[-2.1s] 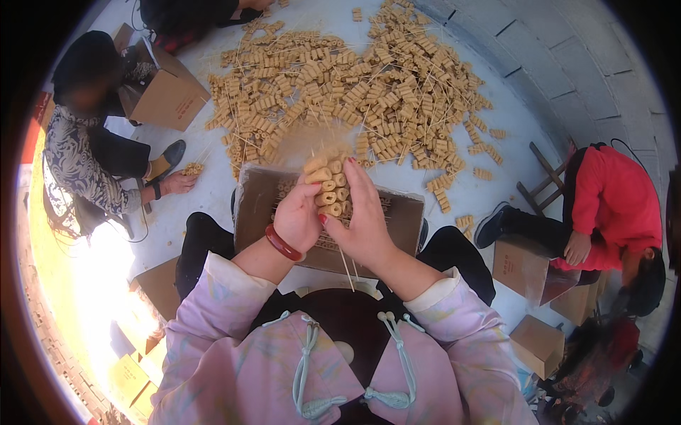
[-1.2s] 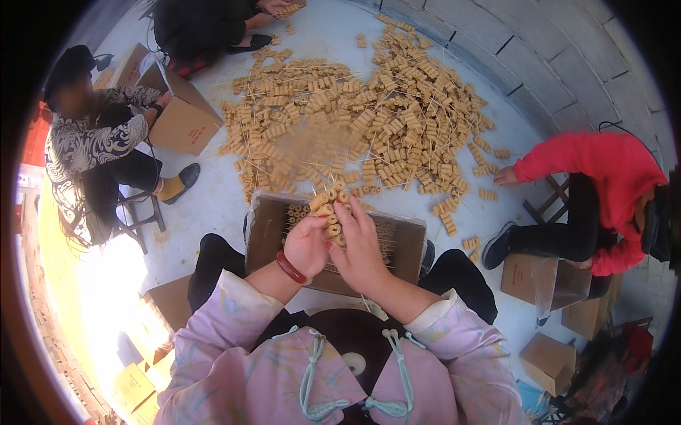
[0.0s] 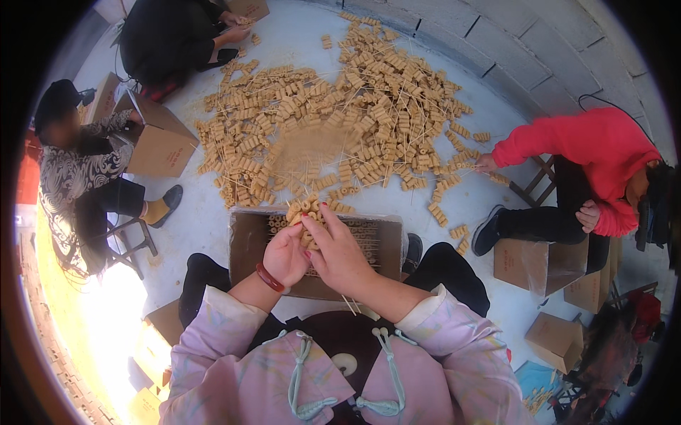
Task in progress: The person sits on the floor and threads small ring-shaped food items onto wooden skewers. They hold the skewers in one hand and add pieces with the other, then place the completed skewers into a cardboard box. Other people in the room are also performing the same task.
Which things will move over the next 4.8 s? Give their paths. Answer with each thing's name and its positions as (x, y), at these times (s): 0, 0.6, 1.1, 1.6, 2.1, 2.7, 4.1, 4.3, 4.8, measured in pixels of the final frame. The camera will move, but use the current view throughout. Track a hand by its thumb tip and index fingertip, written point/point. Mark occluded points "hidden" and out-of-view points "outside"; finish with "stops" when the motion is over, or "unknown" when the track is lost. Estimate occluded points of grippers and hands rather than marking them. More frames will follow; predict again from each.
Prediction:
bundle of ring snack skewers: (308, 220) (301, 220) (303, 225) (302, 208) (296, 205) (303, 208) (288, 211) (284, 206) (276, 209)
left hand: (297, 224)/(315, 210) (292, 226)/(311, 208) (298, 224)/(314, 206) (297, 215)/(307, 191) (291, 212)/(304, 186) (300, 218)/(314, 195) (291, 219)/(302, 195) (286, 212)/(297, 192) (265, 207)/(276, 191)
right hand: (313, 252)/(308, 216) (309, 254)/(305, 217) (309, 251)/(320, 203) (311, 236)/(318, 192) (306, 232)/(313, 187) (313, 235)/(321, 192) (297, 238)/(305, 198) (292, 235)/(302, 195) (393, 174)/(393, 172)

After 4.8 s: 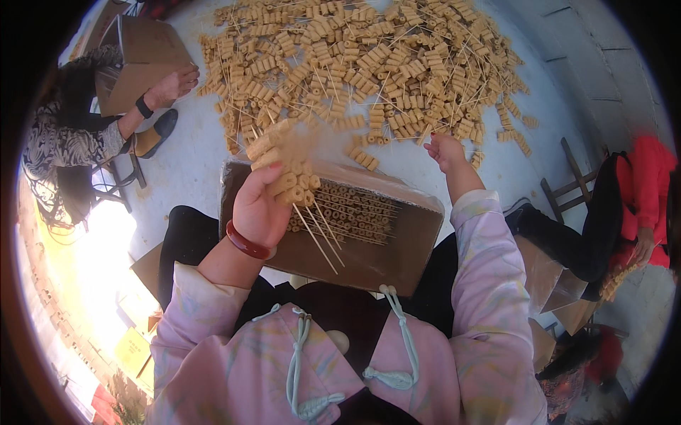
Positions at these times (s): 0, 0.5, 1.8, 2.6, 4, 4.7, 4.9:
bundle of ring snack skewers: (287, 168) (293, 168) (276, 187) (285, 193) (306, 229) (279, 171) (280, 166)
single ring snack skewer: hidden (437, 116) (328, 171) (319, 187) hidden hidden hidden
left hand: (273, 166)/(290, 141) (278, 171)/(298, 143) (248, 201)/(286, 141) (238, 219)/(288, 136) (284, 206)/(331, 172) (251, 173)/(290, 133) (254, 165)/(291, 129)
right hand: (432, 134)/(431, 131) (438, 131)/(436, 129) (348, 224)/(335, 216) (333, 226)/(332, 193) (304, 241)/(323, 165) (435, 135)/(434, 123) (425, 128)/(421, 115)

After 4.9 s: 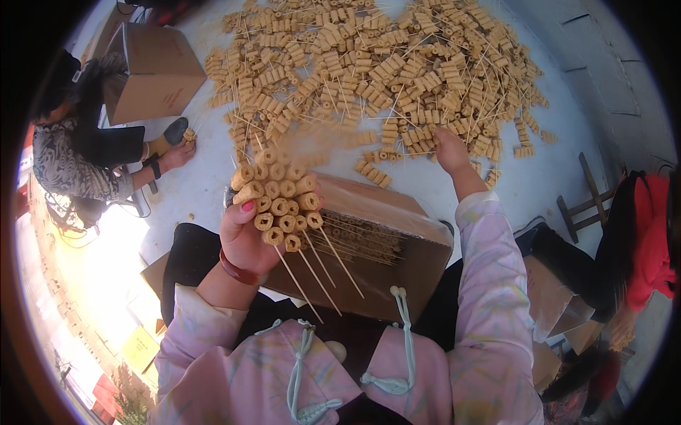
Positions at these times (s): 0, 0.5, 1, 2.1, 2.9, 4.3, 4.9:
bundle of ring snack skewers: (280, 200) (283, 201) (282, 233) (293, 273) (298, 284) (284, 299) (283, 282)
single ring snack skewer: hidden (433, 143) (478, 139) (360, 217) (323, 265) hidden hidden
left hand: (251, 204)/(293, 156) (257, 200)/(297, 158) (239, 243)/(309, 172) (253, 278)/(324, 231) (251, 282)/(318, 243) (235, 277)/(298, 257) (241, 261)/(303, 231)
right hand: (440, 144)/(436, 130) (437, 157)/(437, 143) (492, 161)/(500, 133) (378, 249)/(393, 208) (335, 301)/(359, 260) (294, 320)/(328, 274) (299, 316)/(310, 264)

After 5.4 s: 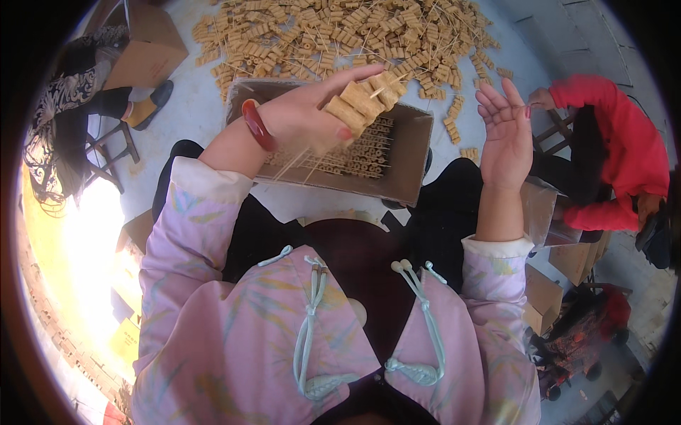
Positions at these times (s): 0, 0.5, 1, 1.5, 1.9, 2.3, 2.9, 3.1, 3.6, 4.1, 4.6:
bundle of ring snack skewers: (363, 101) (378, 140) (366, 162) (368, 166) (366, 168) (367, 167) (363, 170) (363, 172) stops
left hand: (347, 130)/(382, 78) (387, 141)/(390, 138) (360, 182)/(376, 151) (366, 186)/(379, 150) (363, 187)/(378, 153) (358, 181)/(377, 153) (353, 166)/(368, 153) (357, 164)/(371, 152) (356, 164)/(373, 151) (356, 167)/(364, 161) (354, 165)/(364, 160)
right hand: (526, 108)/(503, 78) (542, 126)/(500, 95) (540, 126)/(492, 99) (524, 120)/(479, 101) (508, 119)/(468, 104) (482, 119)/(453, 101) (383, 161)/(379, 159) (377, 173)/(375, 175) (382, 175)/(383, 177) (376, 175)/(379, 179) (379, 183)/(384, 179)

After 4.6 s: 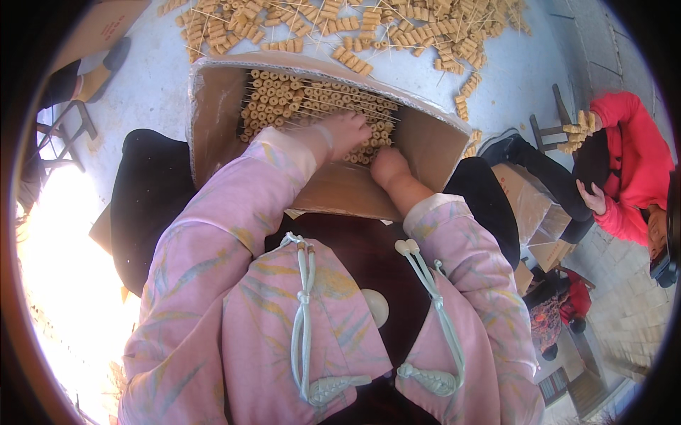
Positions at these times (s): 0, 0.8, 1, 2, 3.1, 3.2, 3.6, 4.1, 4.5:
left hand: (349, 140)/(362, 135) (347, 147)/(363, 139) (348, 146)/(363, 138) (328, 154)/(329, 153) (350, 142)/(355, 122) (349, 144)/(356, 124) (354, 147)/(357, 123) (343, 150)/(343, 129) (352, 141)/(350, 122)
right hand: (375, 161)/(380, 155) (377, 168)/(378, 161) (378, 153)/(380, 143) (375, 146)/(374, 140) (386, 136)/(382, 128) (385, 137)/(383, 129) (383, 143)/(382, 132) (386, 142)/(382, 130) (382, 142)/(380, 126)

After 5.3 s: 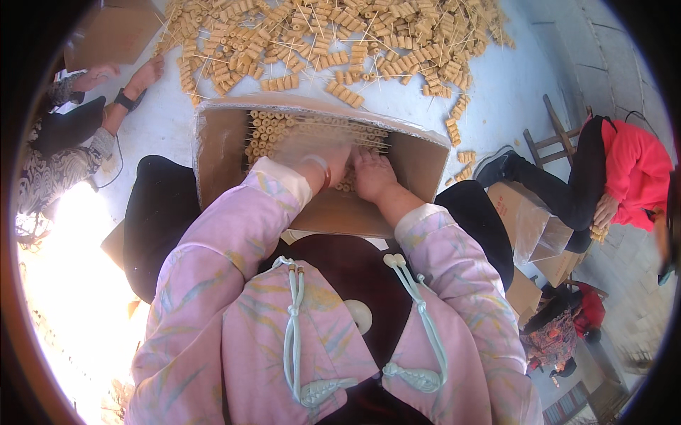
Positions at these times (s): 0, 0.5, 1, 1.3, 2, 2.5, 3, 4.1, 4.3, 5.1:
open plastic-lined cardboard box: (320, 166) (323, 170) (319, 168) (327, 160) (330, 143) (328, 148) (326, 140) (323, 162) (317, 166) (317, 166)
small bunch of ring snack skewers: hidden hidden hidden hidden (452, 49) (425, 61) (379, 71) (453, 62) (505, 52) (438, 77)
left hand: (344, 171)/(345, 152) (325, 222)/(330, 198) (311, 203)/(334, 182) (322, 183)/(348, 149) (308, 158)/(320, 101) (309, 163)/(320, 104) (309, 160)/(320, 103) (317, 154)/(321, 101) (351, 140)/(345, 87) (316, 79)/(327, 49)
right hand: (358, 171)/(358, 147) (340, 213)/(340, 192) (437, 147)/(425, 121) (460, 71)/(455, 61) (448, 69)/(448, 59) (421, 83)/(421, 82) (377, 84)/(375, 88) (443, 63)/(437, 64) (494, 53)/(484, 50) (426, 80)/(411, 78)

